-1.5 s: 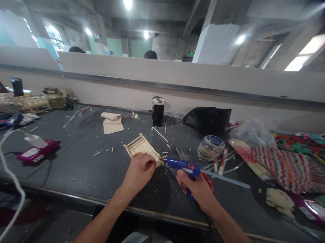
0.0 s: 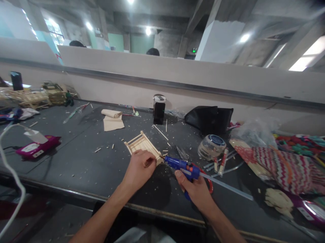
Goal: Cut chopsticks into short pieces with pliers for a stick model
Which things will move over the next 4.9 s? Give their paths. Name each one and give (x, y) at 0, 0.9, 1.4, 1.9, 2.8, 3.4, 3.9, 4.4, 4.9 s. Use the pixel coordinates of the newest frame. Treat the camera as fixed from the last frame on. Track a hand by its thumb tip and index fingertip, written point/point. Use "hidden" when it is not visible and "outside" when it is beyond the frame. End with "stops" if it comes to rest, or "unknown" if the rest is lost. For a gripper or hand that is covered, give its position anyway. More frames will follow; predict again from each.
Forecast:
wooden stick model bench: (144, 148) (143, 149) (144, 149) (144, 149) (143, 149) (144, 154) (144, 153) (145, 151) (137, 133)
blue hot glue gun: (183, 168) (184, 168) (183, 168) (183, 168) (216, 161) (218, 137) (221, 141) stops
left hand: (154, 160)/(157, 164) (154, 160)/(156, 164) (154, 160)/(156, 163) (154, 160)/(156, 164) (153, 158)/(154, 154) (135, 158)/(136, 160) (139, 157)/(141, 157) (143, 153)/(145, 150) (126, 131)/(134, 127)
right hand: (176, 171)/(180, 181) (178, 171)/(181, 182) (178, 171)/(179, 180) (177, 171)/(179, 181) (203, 164)/(203, 162) (210, 141)/(216, 137) (206, 164)/(205, 157) (169, 175)/(166, 174) (166, 141)/(166, 146)

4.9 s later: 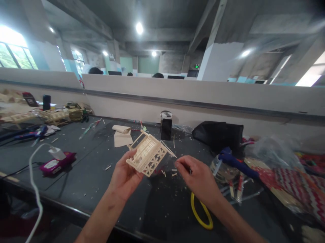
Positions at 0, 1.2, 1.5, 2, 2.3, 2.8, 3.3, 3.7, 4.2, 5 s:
wooden stick model bench: (148, 153) (142, 134) (139, 136) (144, 141) (141, 140) (146, 132) (146, 151) (145, 156) (142, 146) (139, 151)
left hand: (138, 151)/(145, 147) (140, 138)/(139, 131) (140, 139)/(138, 130) (144, 143)/(141, 134) (140, 142)/(137, 135) (132, 143)/(137, 131) (135, 154)/(141, 152) (133, 159)/(140, 156) (128, 151)/(113, 137) (137, 147)/(139, 142)
right hand: (176, 162)/(177, 167) (164, 143)/(168, 144) (155, 144)/(152, 138) (160, 155)/(159, 158) (174, 161)/(175, 170) (167, 174)/(167, 163) (153, 132)/(155, 137) (145, 146)/(146, 144) (150, 135)/(151, 137) (156, 131)/(151, 139)

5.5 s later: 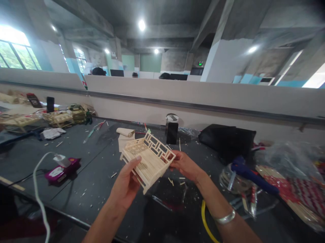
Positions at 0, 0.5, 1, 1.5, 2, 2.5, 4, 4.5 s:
wooden stick model bench: (148, 161) (146, 160) (144, 157) (145, 162) (147, 164) (144, 163) (143, 170) (143, 173)
left hand: (143, 158)/(145, 152) (141, 159)/(142, 152) (148, 162)/(141, 149) (144, 163)/(142, 154) (141, 163)/(140, 153) (138, 162)/(138, 153) (147, 167)/(146, 159) (144, 168)/(145, 158)
right hand: (165, 163)/(163, 160) (174, 153)/(177, 157) (158, 161)/(162, 162) (185, 138)/(187, 148) (161, 165)/(157, 164) (177, 143)/(182, 151) (153, 150)/(153, 152) (151, 150)/(151, 152)

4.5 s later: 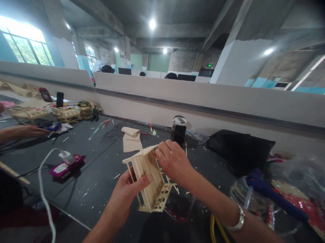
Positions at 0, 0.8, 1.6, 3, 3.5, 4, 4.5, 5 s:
wooden stick model bench: (149, 179) (155, 190) (153, 196) (160, 192) (154, 177) (154, 182) (136, 188) (136, 186)
left hand: (152, 175)/(151, 162) (150, 184)/(151, 169) (149, 189)/(152, 174) (153, 185)/(158, 176) (148, 173)/(149, 164) (144, 177)/(150, 168) (127, 182)/(140, 175) (131, 179)/(143, 172)
right hand: (159, 154)/(158, 157) (167, 158)/(160, 153) (157, 159)/(153, 157) (175, 138)/(176, 144) (167, 156)/(164, 154) (161, 158)/(158, 155) (178, 142)/(179, 149) (158, 157)/(154, 157)

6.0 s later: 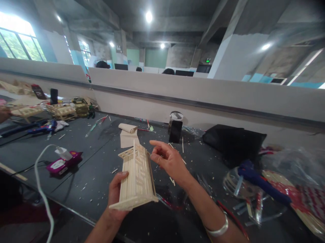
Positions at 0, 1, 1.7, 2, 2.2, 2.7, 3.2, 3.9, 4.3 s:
wooden stick model bench: (136, 178) (146, 144) (141, 143) (140, 142) (141, 143) (144, 142) (145, 141) (150, 142) (163, 149)
left hand: (131, 174)/(138, 170) (141, 145)/(147, 137) (136, 144)/(139, 137) (135, 144)/(138, 138) (137, 144)/(139, 138) (139, 144)/(142, 137) (141, 144)/(142, 137) (144, 142)/(148, 138) (154, 147)/(158, 143)
right hand: (150, 156)/(149, 144) (164, 151)/(162, 146) (166, 145)/(166, 148) (183, 135)/(183, 144) (187, 132)/(187, 145) (163, 151)/(161, 146) (186, 133)/(184, 140) (181, 135)/(180, 142) (180, 136)/(177, 135)

